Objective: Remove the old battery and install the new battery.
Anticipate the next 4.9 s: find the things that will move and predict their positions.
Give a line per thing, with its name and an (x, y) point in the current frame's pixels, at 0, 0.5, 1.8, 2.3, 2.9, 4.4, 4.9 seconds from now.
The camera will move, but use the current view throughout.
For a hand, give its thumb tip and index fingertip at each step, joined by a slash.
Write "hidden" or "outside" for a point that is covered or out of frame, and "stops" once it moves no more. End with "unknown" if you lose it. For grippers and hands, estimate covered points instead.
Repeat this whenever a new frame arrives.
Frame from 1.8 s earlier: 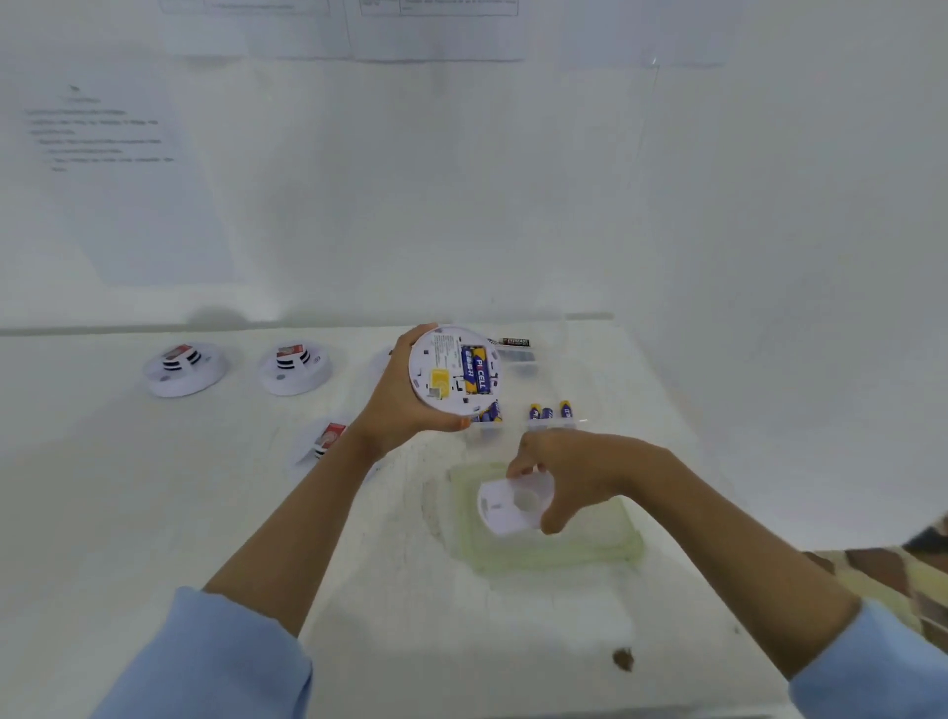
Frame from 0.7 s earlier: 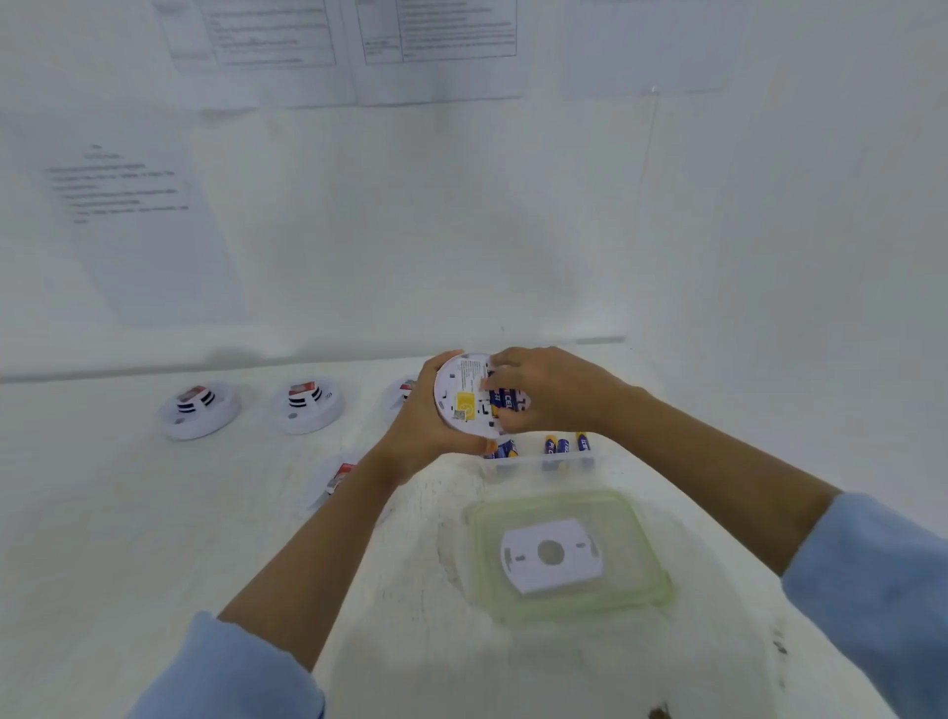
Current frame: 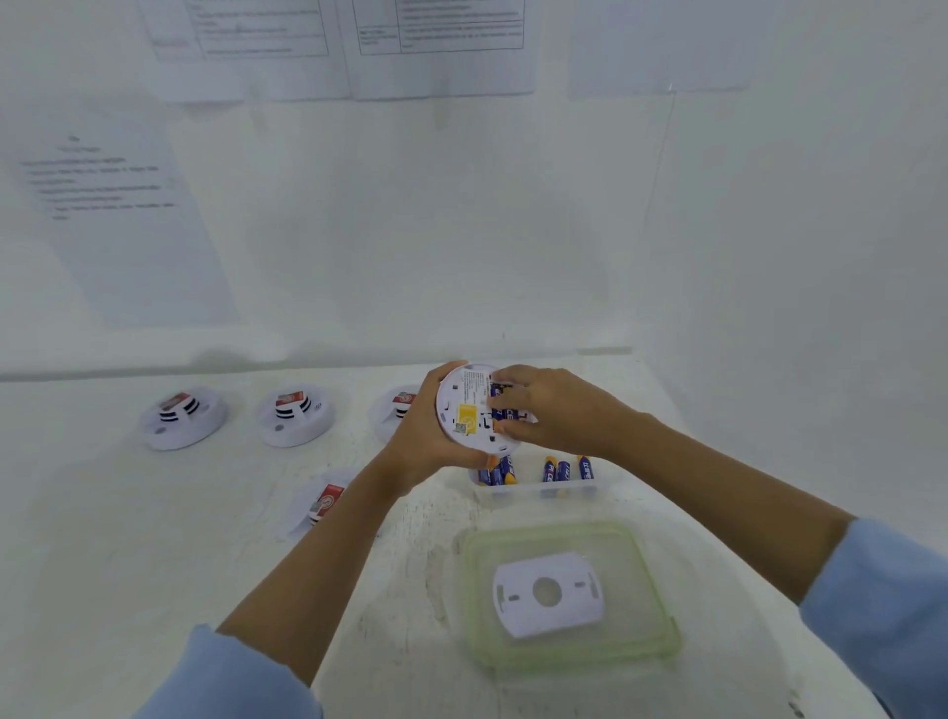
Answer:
round white smoke alarm: (481, 408) (489, 402) (502, 400) (503, 398) stops
blue and yellow battery: (510, 405) (517, 399) (529, 401) (529, 399) (528, 399) (519, 385) (524, 397)
blue and yellow battery: (498, 405) (505, 399) (515, 399) (515, 397) (514, 395) (506, 386) (511, 395)
left hand: (489, 472)/(470, 375) (494, 460)/(480, 370) (513, 450)/(496, 369) (512, 447)/(497, 369) (510, 448)/(495, 367) (502, 444)/(485, 356) (504, 451)/(490, 361)
right hand: (494, 417)/(480, 400) (505, 413)/(489, 394) (500, 404)/(514, 378) (500, 402)/(515, 377) (500, 403)/(518, 389) (506, 405)/(500, 361) (505, 404)/(505, 374)

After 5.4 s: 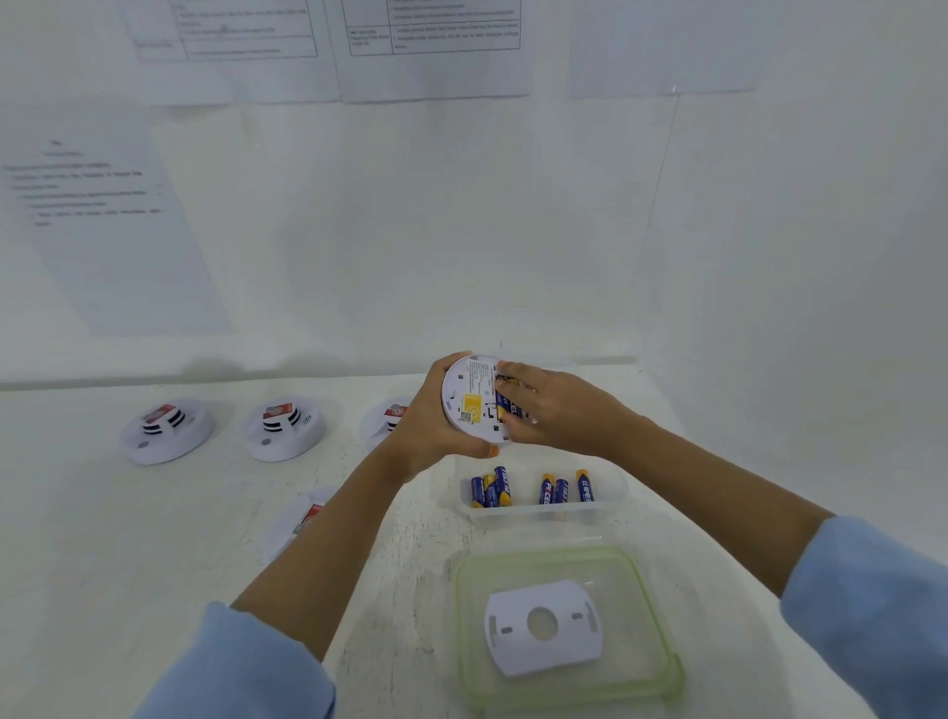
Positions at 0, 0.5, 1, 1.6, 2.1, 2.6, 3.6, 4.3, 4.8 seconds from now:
round white smoke alarm: (484, 400) (485, 406) (483, 399) (463, 398) (478, 404) (464, 397) (456, 377) (462, 387) (467, 389)
blue and yellow battery: (514, 403) (511, 405) (510, 407) (540, 492) stops
blue and yellow battery: (501, 400) (499, 405) (498, 402) (488, 400) (502, 410) (521, 398) (502, 483) stops
left hand: (497, 457)/(479, 367) (492, 465)/(479, 372) (494, 456)/(476, 362) (471, 458)/(454, 359) (490, 464)/(469, 368) (477, 456)/(451, 359) (469, 427)/(440, 346) (481, 438)/(451, 352) (485, 443)/(453, 354)
right hand: (533, 433)/(532, 423) (509, 422)/(511, 405) (489, 432)/(491, 384) (504, 410)/(515, 401) (497, 380)/(506, 384) (516, 379)/(526, 371) (495, 395)/(506, 385) (485, 372)/(475, 356) (488, 399)/(480, 388)

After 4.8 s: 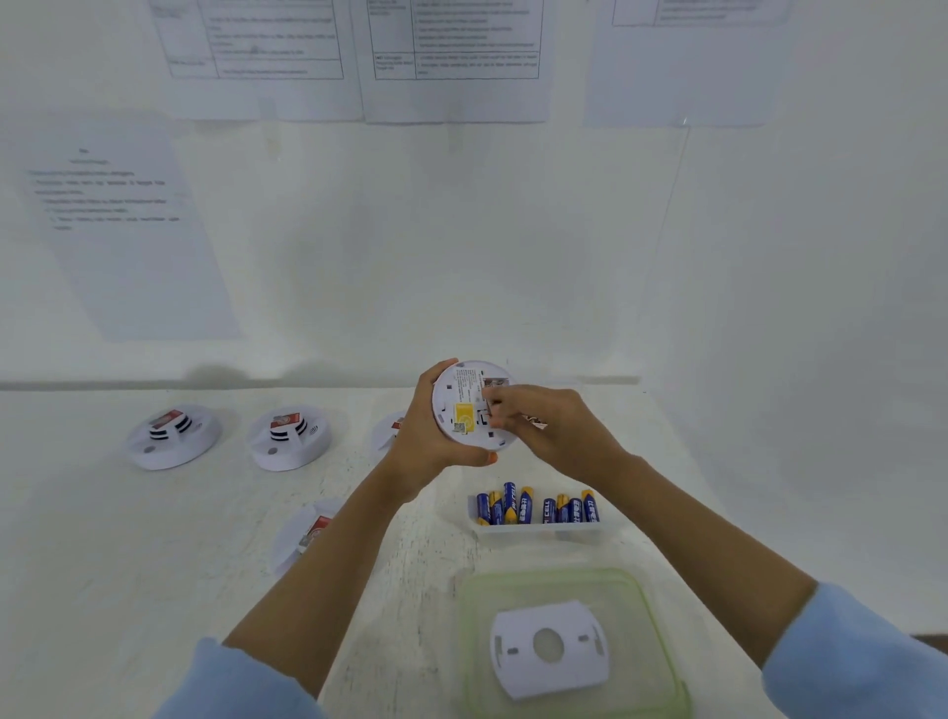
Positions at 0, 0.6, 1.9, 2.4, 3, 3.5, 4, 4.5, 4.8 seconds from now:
round white smoke alarm: (477, 405) (489, 399) (460, 394) (464, 395) (474, 397) (481, 400) (473, 394) (471, 387) (469, 410)
black battery: (493, 403) (503, 396) (472, 393) (477, 391) (486, 394) (493, 395) (488, 392) (484, 384) (484, 408)
black battery: hidden hidden (519, 362) (497, 364) (502, 387) (507, 386) (503, 392) (498, 385) (499, 408)
left hand: (494, 460)/(464, 370) (503, 462)/(481, 367) (475, 446)/(448, 363) (483, 450)/(453, 364) (486, 451)/(463, 361) (490, 456)/(471, 365) (483, 454)/(462, 364) (484, 447)/(458, 356) (480, 476)/(458, 374)
right hand: (499, 416)/(491, 404) (496, 433)/(479, 367) (518, 350)/(514, 341) (496, 373)/(489, 362) (508, 385)/(486, 375) (512, 378)/(488, 364) (501, 379)/(490, 357) (499, 377)/(492, 357) (503, 403)/(496, 367)

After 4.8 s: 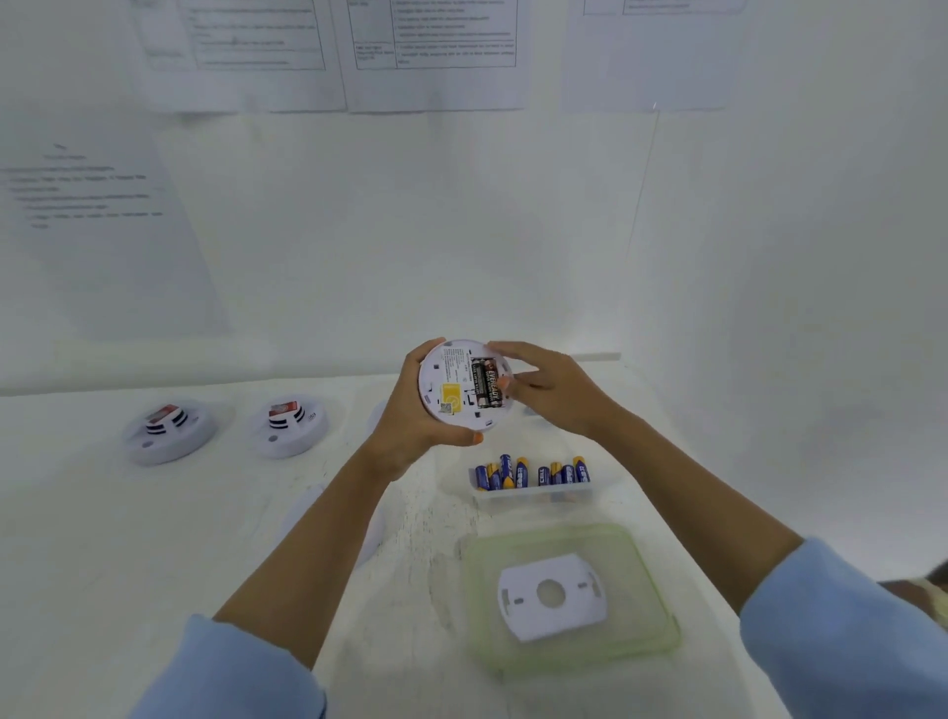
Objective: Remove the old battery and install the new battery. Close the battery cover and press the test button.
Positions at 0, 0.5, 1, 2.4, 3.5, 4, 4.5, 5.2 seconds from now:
round white smoke alarm: (465, 385) (458, 462) (449, 501) (459, 402) (426, 391) (263, 445) (160, 507) (172, 507)
white plastic battery cover: (551, 594) (551, 594) (541, 588) (464, 398) (439, 387) hidden hidden hidden
black battery: (480, 383) (473, 459) (465, 496) hidden hidden hidden hidden hidden
black battery: (493, 383) (489, 457) (482, 495) hidden hidden hidden hidden hidden
left hand: (479, 446)/(453, 352) (476, 538)/(441, 418) (475, 591)/(430, 447) (473, 456)/(455, 367) (463, 432)/(422, 345) (230, 457)/(231, 397) (131, 544)/(146, 468) (131, 545)/(145, 470)
right hand: (498, 377)/(488, 344) (567, 592)/(532, 537) (565, 629)/(531, 543) (467, 429)/(445, 365) (415, 410)/(421, 351) (272, 446)/(292, 400) (134, 543)/(207, 462) (170, 534)/(223, 463)

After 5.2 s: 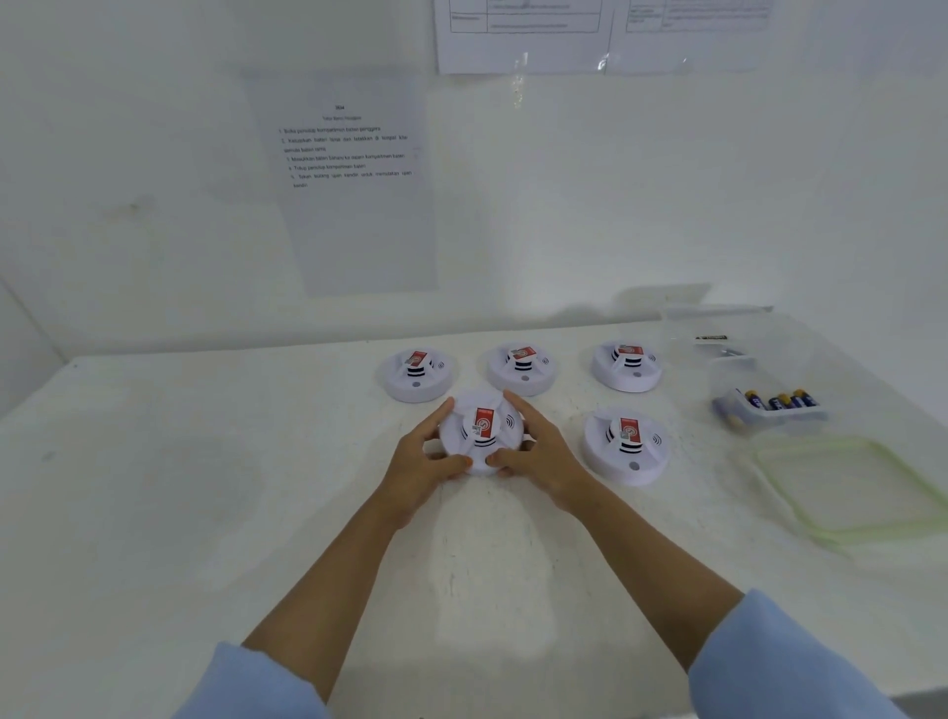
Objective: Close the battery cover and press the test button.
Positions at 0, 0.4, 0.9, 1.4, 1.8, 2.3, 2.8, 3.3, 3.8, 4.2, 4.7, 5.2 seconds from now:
round white smoke alarm: (481, 431) (481, 432) (481, 432) (479, 436) (479, 437) (479, 438) (478, 439) (479, 438) (479, 438) (478, 439) (475, 453) (472, 458)
left hand: (469, 460)/(454, 401) (470, 460)/(454, 402) (467, 457)/(455, 400) (464, 459)/(457, 401) (465, 459)/(456, 404) (465, 459)/(456, 403) (464, 459)/(455, 404) (463, 460)/(455, 405) (464, 460)/(454, 405) (465, 459)/(456, 405) (455, 461)/(455, 416) (413, 404)/(384, 362)
right hand: (485, 454)/(501, 397) (485, 454)/(502, 398) (497, 447)/(501, 394) (501, 451)/(494, 408) (501, 451)/(493, 407) (500, 450)/(493, 407) (501, 450)/(494, 408) (501, 450)/(492, 407) (502, 451)/(493, 407) (501, 450)/(493, 407) (491, 463)/(491, 421) (457, 394)/(469, 351)

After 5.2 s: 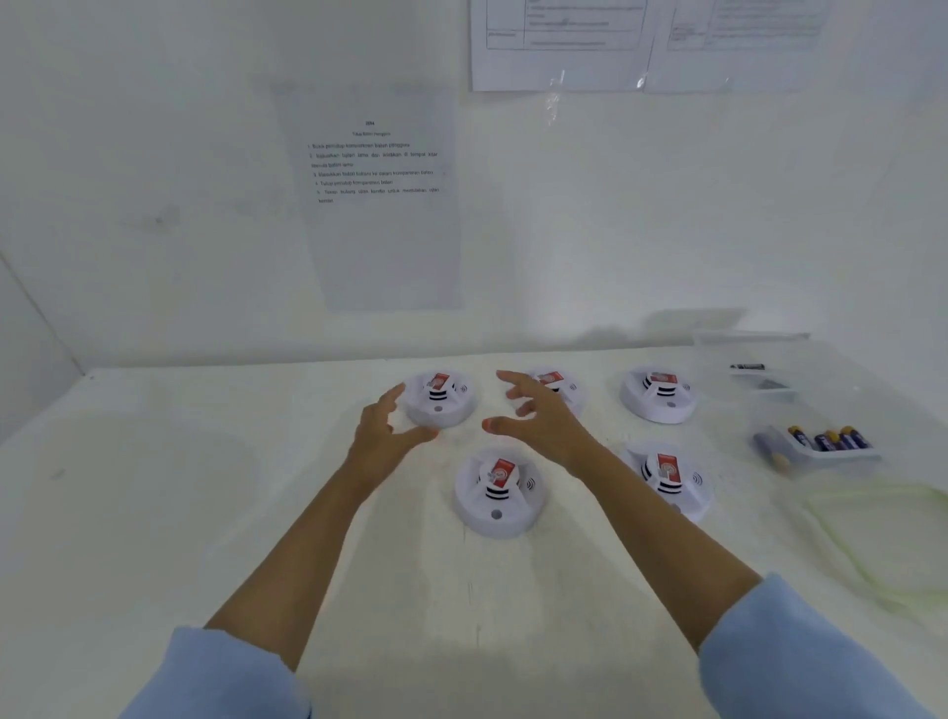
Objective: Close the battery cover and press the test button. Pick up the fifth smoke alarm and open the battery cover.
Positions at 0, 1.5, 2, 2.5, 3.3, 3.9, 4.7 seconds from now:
round white smoke alarm: (438, 397) (753, 345) (812, 350) (832, 368) (830, 358) (808, 359) (793, 388)
white plastic battery cover: hidden hidden (823, 351) (835, 365) (830, 356) (812, 356) (886, 505)
left hand: (435, 430)/(406, 384) (770, 396)/(723, 295) (862, 402)/(809, 325) (846, 423)/(814, 324) (857, 401)/(817, 324) (833, 405)/(790, 324) (827, 446)/(769, 352)
right hand: (483, 422)/(495, 376) (768, 389)/(758, 316) (831, 356)/(802, 343) (854, 369)/(837, 340) (836, 382)/(804, 324) (827, 382)/(790, 327) (932, 531)/(860, 476)

